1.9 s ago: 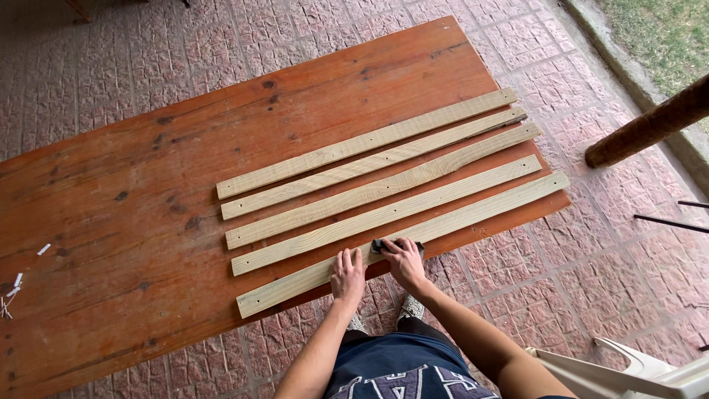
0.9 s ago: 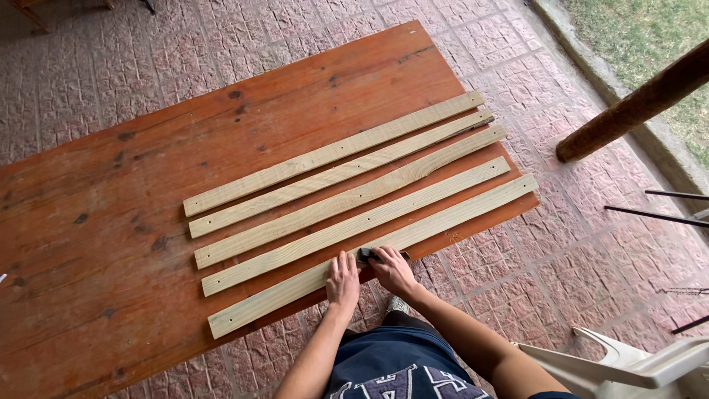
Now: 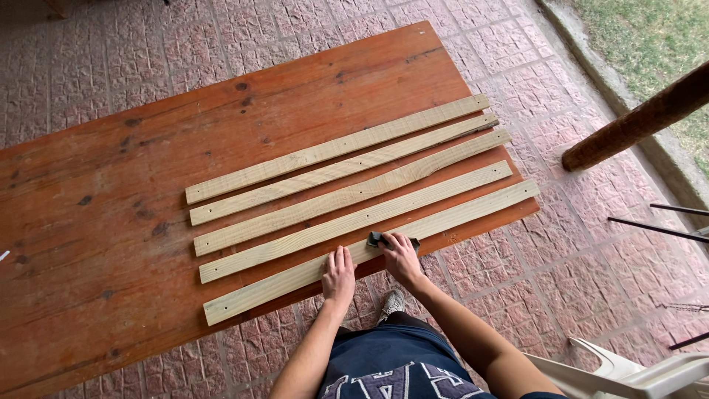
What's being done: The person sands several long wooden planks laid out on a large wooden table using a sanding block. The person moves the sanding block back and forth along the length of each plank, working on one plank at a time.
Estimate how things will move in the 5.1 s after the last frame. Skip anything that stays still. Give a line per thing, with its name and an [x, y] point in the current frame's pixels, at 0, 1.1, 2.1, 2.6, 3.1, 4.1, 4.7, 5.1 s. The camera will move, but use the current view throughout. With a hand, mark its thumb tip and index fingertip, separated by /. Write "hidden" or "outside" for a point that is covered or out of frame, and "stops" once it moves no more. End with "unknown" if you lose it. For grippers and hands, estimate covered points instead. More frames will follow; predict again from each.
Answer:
black sanding block: [393, 242] [392, 249] [388, 247] [388, 246] [400, 242] [406, 240] [403, 240] [410, 237]
left hand: [356, 266]/[346, 250] [357, 266]/[347, 249] [356, 266]/[346, 249] [355, 266]/[346, 249] [359, 262]/[347, 248] [370, 259]/[362, 242] stops
right hand: [387, 252]/[378, 244] [387, 261]/[377, 258] [382, 257]/[373, 253] [384, 257]/[373, 252] [398, 255]/[387, 248] [406, 254]/[394, 246] [402, 254]/[391, 246] [412, 251]/[399, 245]

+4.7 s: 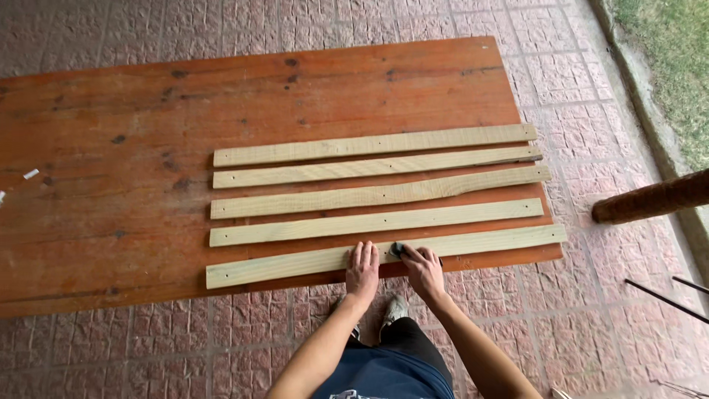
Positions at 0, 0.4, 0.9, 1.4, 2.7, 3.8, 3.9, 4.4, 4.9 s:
black sanding block: [414, 254] [422, 252] [419, 249] [425, 246] [428, 247] [443, 252] [447, 245] [449, 252] [444, 249]
left hand: [377, 264]/[374, 249] [377, 266]/[376, 250] [399, 264]/[389, 246] [398, 261]/[389, 247] [397, 261]/[389, 248] [394, 262]/[387, 249] [400, 260]/[392, 249] [413, 262]/[409, 249] [414, 262]/[410, 248]
right hand: [411, 267]/[401, 256] [421, 266]/[409, 257] [416, 263]/[405, 253] [416, 257]/[408, 252] [424, 261]/[413, 253] [438, 264]/[427, 256] [443, 258]/[433, 252] [445, 264]/[434, 257] [437, 260]/[428, 255]

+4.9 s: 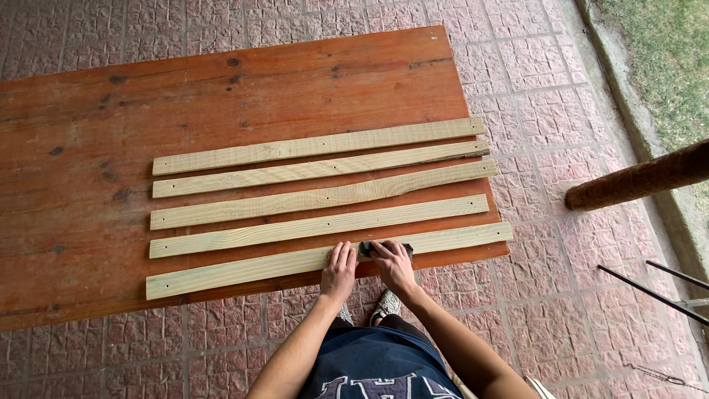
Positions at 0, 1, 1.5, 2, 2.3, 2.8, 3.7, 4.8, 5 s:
black sanding block: [387, 249] [402, 254] [394, 253] [401, 244] [407, 251] [405, 244] [408, 248] [423, 243] [418, 243]
left hand: [357, 264]/[353, 250] [359, 262]/[353, 250] [358, 262]/[353, 250] [377, 262]/[364, 248] [379, 259]/[369, 238] stops
right hand: [380, 261]/[371, 256] [398, 268]/[386, 259] [389, 265]/[378, 258] [396, 257]/[386, 250] [405, 264]/[393, 257] [401, 257]/[390, 251] [406, 264]/[395, 256] [419, 256]/[409, 247] [415, 256]/[404, 249]

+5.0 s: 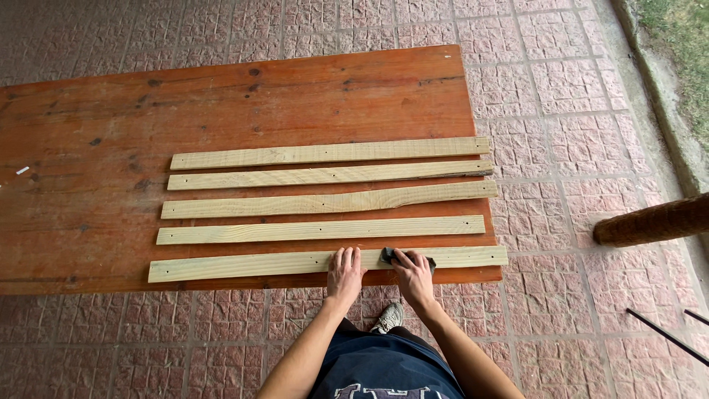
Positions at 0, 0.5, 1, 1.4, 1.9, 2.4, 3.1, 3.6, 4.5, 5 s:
black sanding block: [408, 258] [429, 259] [430, 266] [423, 263] [432, 262] [441, 262] [436, 258] [444, 259] [439, 262] [450, 258]
left hand: [367, 269]/[358, 250] [389, 270]/[386, 254] [390, 271]/[387, 255] [390, 272]/[387, 257] [391, 271]/[387, 256] [399, 269]/[391, 252] [406, 267]/[394, 248] [405, 266]/[393, 249] [409, 264]/[399, 245] [410, 265]/[399, 246]
right hand: [403, 272]/[393, 263] [424, 271]/[414, 261] [423, 280]/[413, 270] [413, 273]/[406, 262] [422, 273]/[413, 262] [434, 275]/[425, 267] [429, 270]/[419, 260] [438, 273]/[427, 261] [434, 276]/[423, 266] [444, 270]/[434, 261]

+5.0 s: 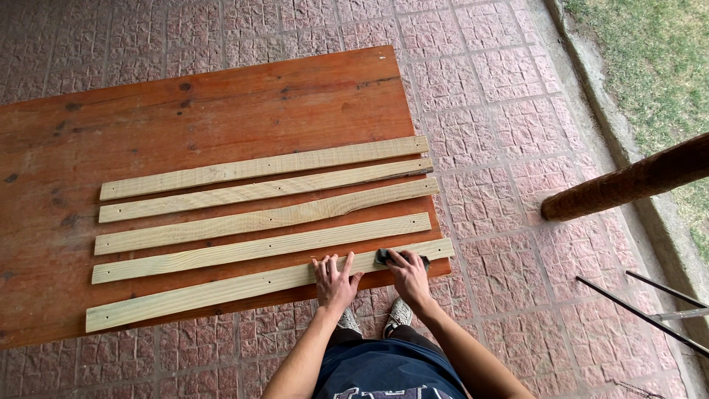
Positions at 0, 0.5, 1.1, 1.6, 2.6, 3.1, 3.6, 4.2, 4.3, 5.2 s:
black sanding block: [402, 258] [407, 263] [410, 260] [405, 262] [417, 258] [427, 262] [428, 265] [438, 263] [445, 258] [441, 253]
left hand: [363, 272]/[351, 254] [364, 272]/[352, 253] [371, 274]/[362, 256] [380, 290]/[374, 265] [384, 289]/[374, 266] [385, 276]/[378, 262] [398, 279]/[390, 260] [405, 275]/[393, 257] [407, 272]/[393, 257] [402, 265]/[391, 257]
right hand: [398, 271]/[388, 264] [404, 277]/[393, 269] [404, 272]/[394, 265] [399, 274]/[389, 267] [412, 271]/[401, 261] [422, 277]/[411, 266] [422, 279]/[411, 270] [434, 275]/[423, 266] [439, 271]/[430, 261] [434, 266]/[423, 258]

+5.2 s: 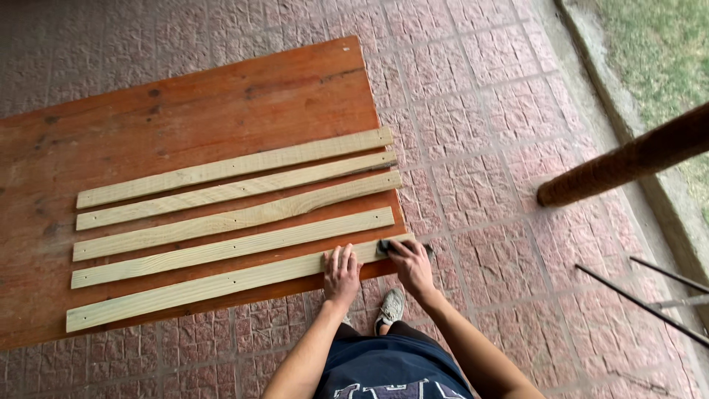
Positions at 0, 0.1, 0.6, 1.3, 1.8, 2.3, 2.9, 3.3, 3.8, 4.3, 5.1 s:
black sanding block: [404, 247] [407, 252] [411, 246] [421, 250] [409, 253] [394, 253] [389, 254] [341, 263] [274, 280] [238, 280] [177, 256]
left hand: [363, 261]/[353, 253] [364, 261]/[354, 253] [358, 263]/[355, 248] [361, 260]/[355, 252] [358, 262]/[355, 251] [354, 264]/[354, 252] [366, 262]/[357, 256] [316, 279]/[311, 274] [219, 308]/[215, 303] [188, 323]/[185, 317] [127, 282]/[118, 280]
right hand: [397, 260]/[387, 253] [400, 266]/[389, 258] [408, 255]/[394, 248] [425, 260]/[406, 255] [404, 263]/[392, 259] [386, 266]/[377, 261] [388, 266]/[389, 252] [338, 275]/[340, 257] [278, 292]/[272, 279] [239, 293]/[235, 277] [176, 268]/[169, 253]

